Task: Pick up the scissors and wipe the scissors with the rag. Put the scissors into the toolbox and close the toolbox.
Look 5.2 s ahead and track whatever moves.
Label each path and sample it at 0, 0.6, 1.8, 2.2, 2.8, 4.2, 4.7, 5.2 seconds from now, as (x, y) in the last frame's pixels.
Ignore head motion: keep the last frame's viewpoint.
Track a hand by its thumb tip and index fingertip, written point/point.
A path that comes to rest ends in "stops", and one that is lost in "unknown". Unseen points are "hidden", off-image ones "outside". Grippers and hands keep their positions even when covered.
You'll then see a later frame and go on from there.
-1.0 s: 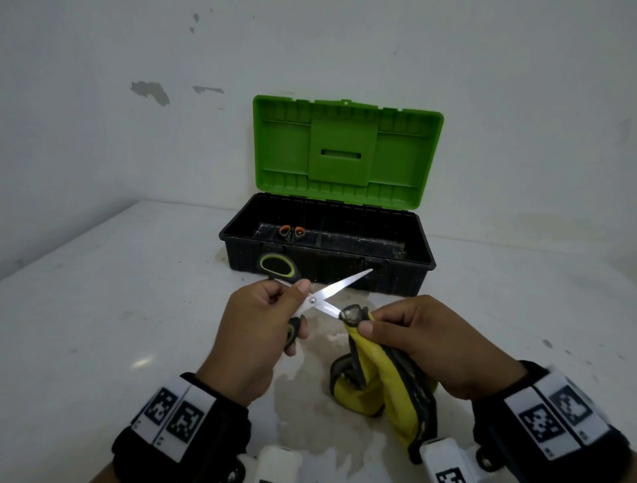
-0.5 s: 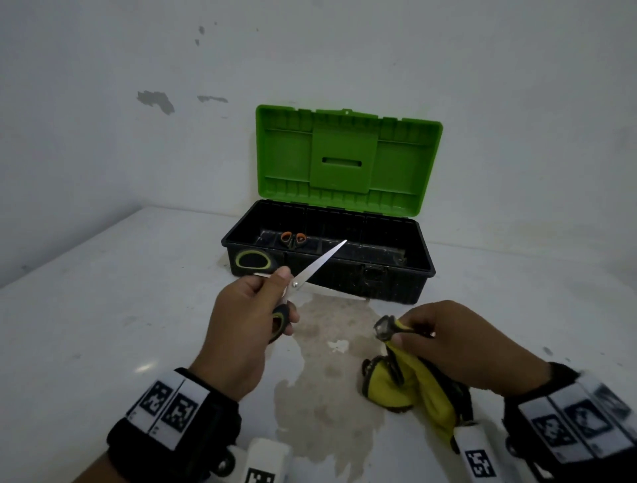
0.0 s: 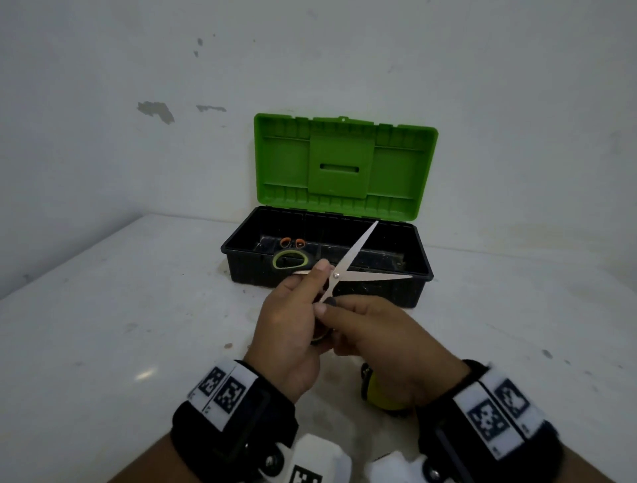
scissors with green and grey handles: (334, 276) (353, 274) (335, 292) (341, 275) hidden (341, 252) stops
left hand: (328, 263)/(335, 280) (318, 298)/(323, 299) (304, 304)/(305, 297) (292, 310)/(283, 253) unknown
right hand: (315, 306)/(305, 326) (351, 301)/(346, 306) (380, 266)/(351, 317) (367, 285)/(348, 302) unknown

